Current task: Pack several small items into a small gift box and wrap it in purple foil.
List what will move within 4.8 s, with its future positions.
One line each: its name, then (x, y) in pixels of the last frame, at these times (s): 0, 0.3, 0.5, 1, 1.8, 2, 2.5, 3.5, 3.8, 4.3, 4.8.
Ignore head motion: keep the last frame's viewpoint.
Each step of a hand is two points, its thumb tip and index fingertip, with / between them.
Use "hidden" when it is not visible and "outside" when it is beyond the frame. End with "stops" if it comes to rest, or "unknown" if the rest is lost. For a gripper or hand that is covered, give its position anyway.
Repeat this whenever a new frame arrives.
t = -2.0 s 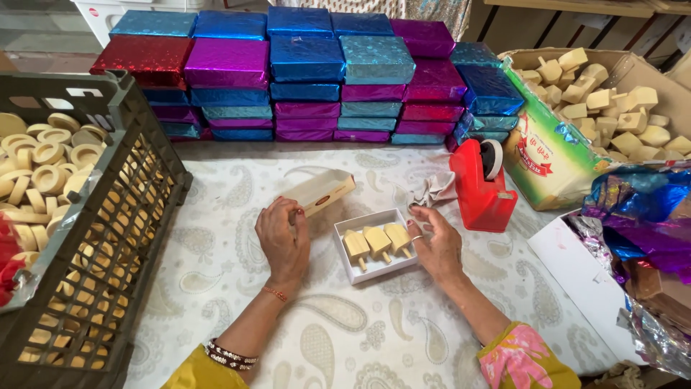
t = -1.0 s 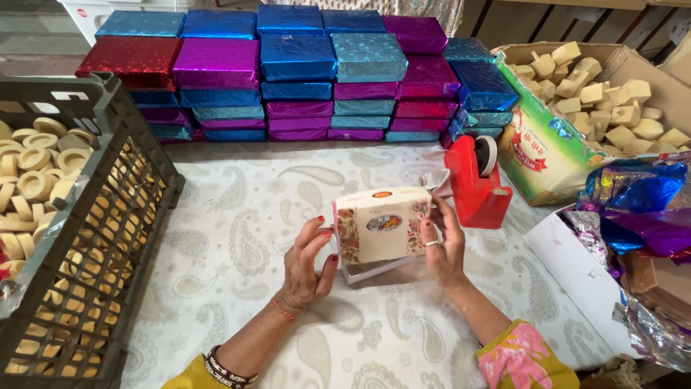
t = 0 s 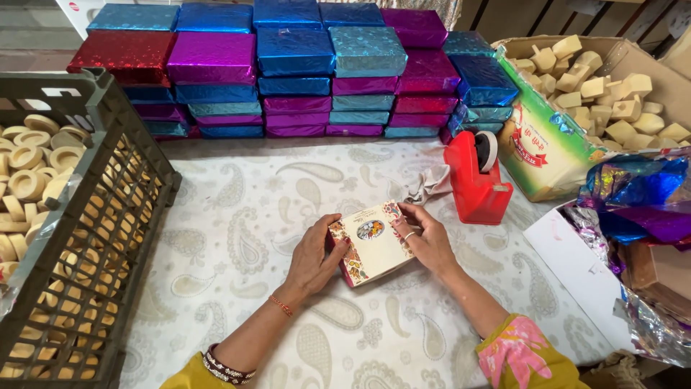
cream floral gift box lid: (373, 242) (374, 240) (373, 243) (372, 258) (379, 258) (376, 255) (365, 238) stops
small crumpled grey cloth: (428, 184) (428, 184) (428, 184) (428, 184) (428, 184) (428, 184) (441, 174) stops
left hand: (345, 243)/(337, 217) (344, 241)/(338, 217) (343, 238)/(338, 217) (338, 235)/(341, 222) (378, 300)/(383, 260) (372, 293)/(379, 262) (357, 270)/(359, 241) (363, 272)/(338, 213) (328, 231)/(311, 201) (336, 240)/(323, 209) (328, 233)/(314, 201)
right hand: (399, 225)/(400, 206) (392, 233)/(397, 199) (394, 232)/(396, 198) (390, 235)/(386, 212) (392, 232)/(392, 212) (408, 219)/(398, 203) (412, 213)/(425, 191) (377, 269)/(376, 218) (403, 235)/(396, 198) (378, 255)/(380, 213) (429, 206)/(428, 190)

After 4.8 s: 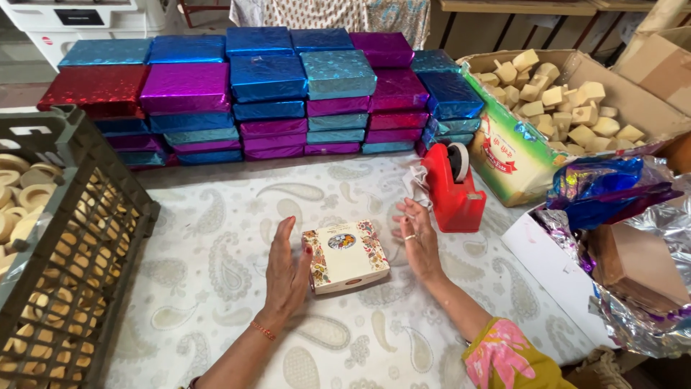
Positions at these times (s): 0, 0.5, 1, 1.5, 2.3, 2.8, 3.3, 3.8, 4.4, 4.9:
purple and silver foil sheet: hidden outside outside outside outside outside (683, 227) (674, 226) (656, 224) (679, 228)
left hand: (307, 250)/(292, 220) (337, 274)/(332, 240) (303, 246)/(299, 223) (288, 241)/(289, 223) (293, 243)/(293, 226) (294, 244)/(294, 227) (295, 244)/(293, 226) (305, 254)/(303, 236) (579, 318)/(609, 305) (604, 239)/(614, 215)
right hand: (405, 217)/(404, 202) (391, 230)/(380, 222) (385, 229)/(386, 229) (393, 227)/(392, 221) (646, 212)/(644, 206) (655, 176)/(675, 196) (677, 227)/(676, 225) (658, 230)/(655, 227) (656, 233)/(652, 227) (665, 241)/(663, 236)

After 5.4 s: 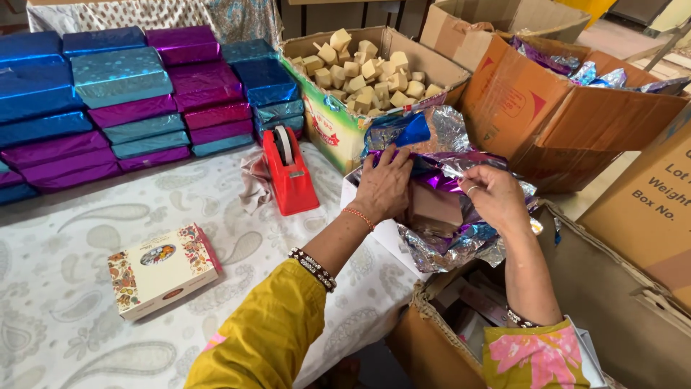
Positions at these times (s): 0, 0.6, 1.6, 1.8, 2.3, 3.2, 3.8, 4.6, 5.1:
purple and silver foil sheet: (448, 168) (443, 172) (456, 158) (455, 143) (461, 146) (431, 186) (426, 175) (486, 168) (504, 151)
brown wooden block: (435, 205) (435, 205) (435, 205) (435, 205) (423, 189) (483, 183) (509, 159) (386, 241) (427, 185)
left hand: (403, 186)/(408, 162) (403, 189)/(402, 165) (440, 186)/(445, 156) (430, 161)/(429, 151) (411, 140)/(408, 138) (377, 200)/(384, 190) (375, 168)/(375, 171) (431, 97)/(432, 91) (444, 96)/(439, 93)
right hand: (463, 184)/(462, 177) (458, 191)/(466, 189) (462, 170)/(460, 163) (455, 177)/(456, 165) (409, 223)/(430, 178) (517, 205)/(505, 172) (550, 191)/(539, 155) (402, 265)/(390, 226) (418, 200)/(436, 166)

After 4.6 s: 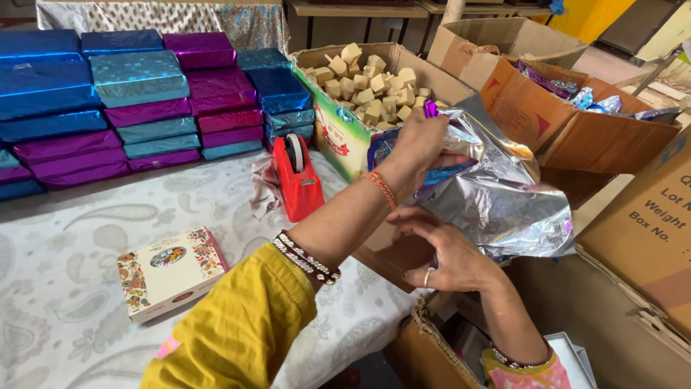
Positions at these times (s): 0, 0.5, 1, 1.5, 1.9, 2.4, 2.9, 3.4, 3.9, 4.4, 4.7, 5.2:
purple and silver foil sheet: (499, 189) (519, 175) (494, 150) (440, 155) (394, 129) (384, 143) (189, 103) (104, 264) (156, 283) (138, 303) (172, 298) (136, 301)
brown wooden block: (397, 254) (433, 202) (426, 195) (423, 196) (424, 199) (427, 197) (431, 194) (421, 200) (407, 215) stops
left hand: (445, 118)/(444, 112) (458, 118)/(452, 115) (447, 85)/(447, 85) (365, 71)/(369, 71) (326, 79)/(333, 71) (304, 79)/(312, 73) outside outside (19, 283)/(11, 277) (17, 303)/outside (33, 295)/outside (123, 330)/(112, 287)
right hand: (411, 278)/(401, 239) (424, 214)/(443, 183) (422, 213)/(432, 190) (419, 215)/(430, 184) (421, 215)/(429, 187) (428, 214)/(432, 185) (427, 215)/(434, 191) (421, 215)/(429, 192) (362, 192)/(372, 171) (198, 245)/(207, 224) (204, 232)/(212, 222) (218, 222)/(218, 226)

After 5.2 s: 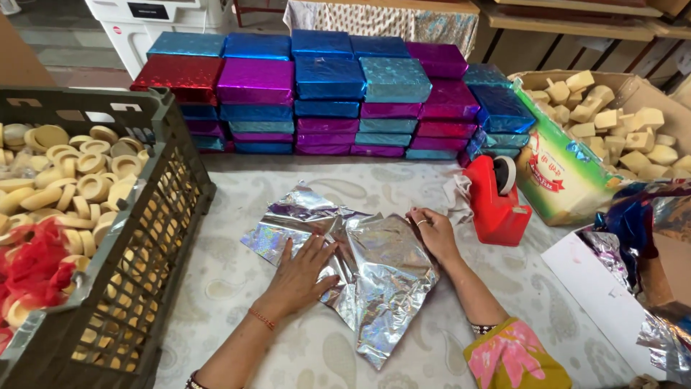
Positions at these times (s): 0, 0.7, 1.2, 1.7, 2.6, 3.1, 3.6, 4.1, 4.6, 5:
cream floral gift box lid: hidden (416, 245) (402, 266) (396, 267) (421, 220) (425, 222) (425, 222) (425, 222) (418, 216) (417, 217)
purple and silver foil sheet: (348, 259) (328, 251) (309, 245) (307, 240) (312, 245) (330, 260) (330, 257) (335, 250) (344, 257) (341, 255)
left hand: (336, 279)/(333, 242) (295, 263)/(306, 233) (307, 254)/(301, 230) (319, 271)/(306, 234) (317, 271)/(310, 233) (328, 286)/(339, 259) (319, 264)/(311, 234) (333, 277)/(333, 247) stops
right hand: (414, 212)/(408, 216) (415, 212)/(412, 212) (397, 236)/(396, 224) (385, 285)/(377, 229) (414, 243)/(427, 203) (348, 286)/(346, 250) (350, 291)/(348, 252) (350, 289)/(348, 249) (407, 241)/(416, 200) (418, 253)/(420, 204)

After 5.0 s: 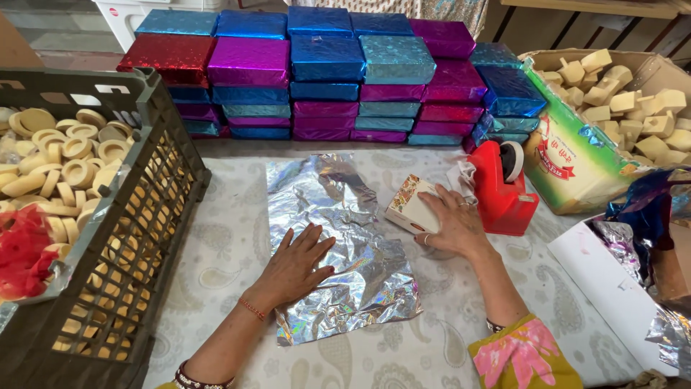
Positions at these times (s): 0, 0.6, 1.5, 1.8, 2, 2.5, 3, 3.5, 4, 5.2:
cream floral gift box lid: (419, 207) (406, 200) (349, 230) (353, 233) (355, 233) (348, 219) (335, 274) (329, 281) stops
white gift box base: hidden hidden hidden hidden hidden (347, 232) (336, 243) stops
purple and silver foil sheet: (337, 249) (337, 252) (337, 278) stops
left hand: (331, 270)/(331, 239) (330, 265)/(329, 235) (324, 247)/(310, 212) (326, 254)/(312, 207) (326, 253)/(313, 208) (290, 221)/(293, 205) (308, 238)/(298, 208) (309, 242)/(303, 210) (310, 244)/(304, 214) (295, 240)/(292, 217)
right hand: (419, 244)/(422, 193) (406, 237)/(412, 188) (363, 243)/(378, 197) (382, 226)/(375, 213) (382, 230)/(376, 217) (367, 241)/(374, 211) (378, 263)/(355, 239) (368, 263)/(348, 247) (347, 283)/(339, 251) (342, 285)/(334, 254)

